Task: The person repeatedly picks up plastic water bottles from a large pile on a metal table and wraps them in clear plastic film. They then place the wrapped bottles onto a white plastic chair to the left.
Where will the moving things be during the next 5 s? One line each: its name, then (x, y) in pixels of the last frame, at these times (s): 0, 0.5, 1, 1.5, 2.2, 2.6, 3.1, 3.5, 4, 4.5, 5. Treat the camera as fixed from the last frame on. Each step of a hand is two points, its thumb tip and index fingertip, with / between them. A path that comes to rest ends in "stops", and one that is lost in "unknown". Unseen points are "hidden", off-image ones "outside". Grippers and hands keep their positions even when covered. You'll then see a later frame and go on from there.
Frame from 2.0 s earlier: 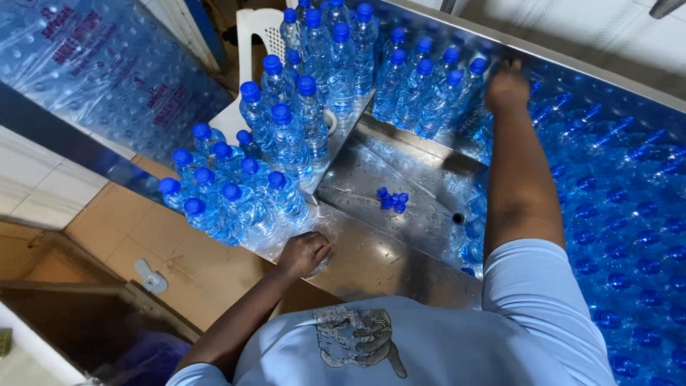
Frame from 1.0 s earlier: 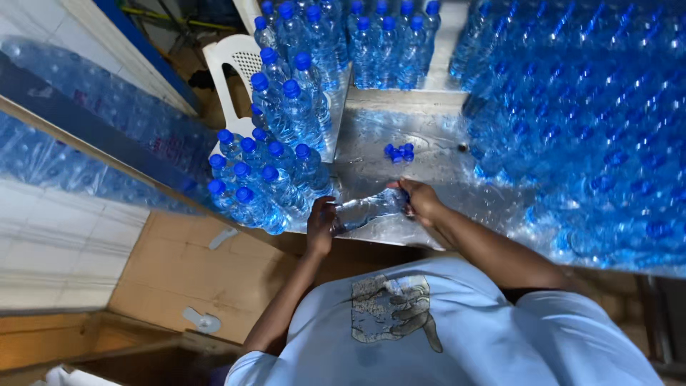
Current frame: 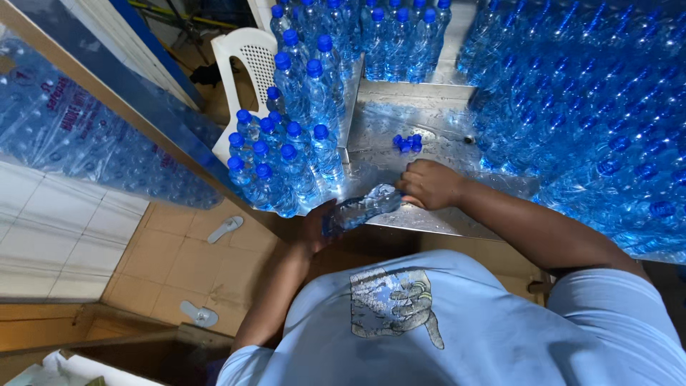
clear water bottle with blue cap: (362, 209) (366, 207) (371, 200) (370, 193) (333, 190) (327, 183) stops
clear water bottle with blue cap: hidden hidden hidden hidden hidden hidden hidden (486, 65) (417, 177) (402, 189) (367, 214)
left hand: (337, 201)/(340, 203) (344, 201)/(342, 204) (338, 194)/(340, 196) (351, 208)/(343, 183) (348, 198)/(320, 191) (385, 211)/(368, 223) (399, 184)/(387, 197) (405, 180)/(389, 191) (375, 166)/(385, 179) (375, 173)/(375, 186) (338, 200)/(343, 210)
right hand: (393, 199)/(399, 186) (397, 191)/(401, 181) (394, 166)/(401, 172) (406, 167)/(404, 186) (333, 177)/(353, 170) (387, 142)/(386, 139) (506, 9)/outside (486, 34)/(490, 29) (441, 150)/(435, 138) (436, 175)/(446, 164) (399, 211)/(409, 192)

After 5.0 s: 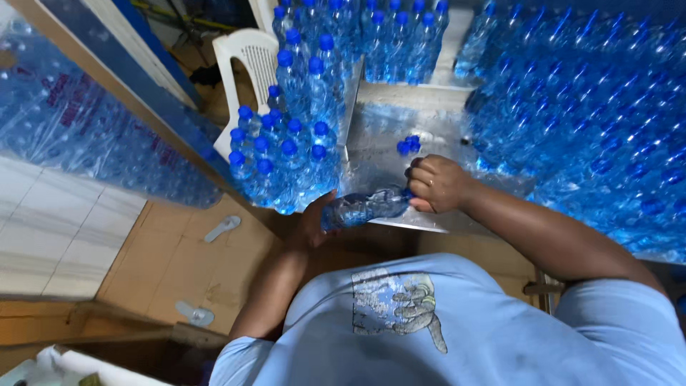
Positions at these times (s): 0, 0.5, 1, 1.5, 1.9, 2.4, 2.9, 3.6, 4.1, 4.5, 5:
clear water bottle with blue cap: (367, 208) (348, 214) (309, 197) stops
clear water bottle with blue cap: (477, 45) (477, 45) (477, 45) (477, 45) (477, 45) (477, 45) (471, 52) (423, 122) (408, 182) (411, 181) (429, 172)
left hand: (338, 195)/(343, 204) (338, 255)/(331, 241) (332, 213)/(299, 203) (367, 225)/(360, 227) (399, 184)/(392, 176) (403, 163)/(397, 153) (396, 172)/(390, 162) (374, 157)/(387, 164) (383, 164)/(384, 175) (386, 164)/(386, 167) (421, 188)/(416, 173)
right hand: (398, 204)/(408, 186) (371, 186)/(385, 206) (304, 206)/(322, 202) (398, 151)/(394, 144) (403, 168)/(393, 155) (426, 168)/(415, 161) (477, 4)/outside (455, 91)/(456, 93) (449, 173)/(454, 166) (449, 164)/(451, 163) (457, 147)/(461, 167)

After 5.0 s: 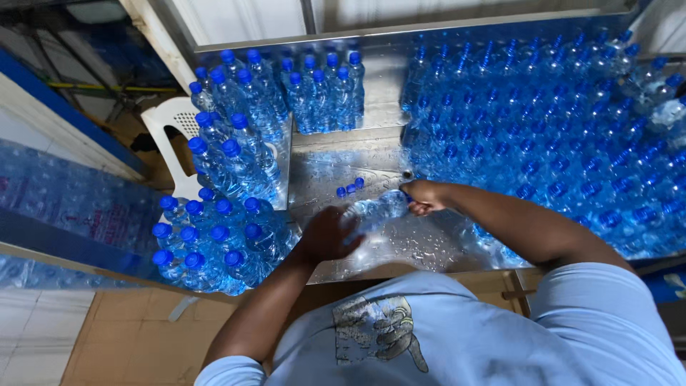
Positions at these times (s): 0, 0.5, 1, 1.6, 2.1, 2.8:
clear water bottle with blue cap: (375, 212) (379, 109) (374, 83) stops
clear water bottle with blue cap: hidden hidden hidden (417, 165) (430, 184) (367, 176)
left hand: (366, 237)/(358, 222) (366, 233)/(330, 195) (363, 243)/(329, 208) (362, 241)/(330, 207) (376, 209)/(350, 184) (306, 168)/(352, 182)
right hand: (395, 185)/(403, 202) (365, 95)/(374, 83) (360, 80)/(380, 50) (406, 151)/(416, 144) (432, 169)/(439, 163) (411, 156)/(397, 149)

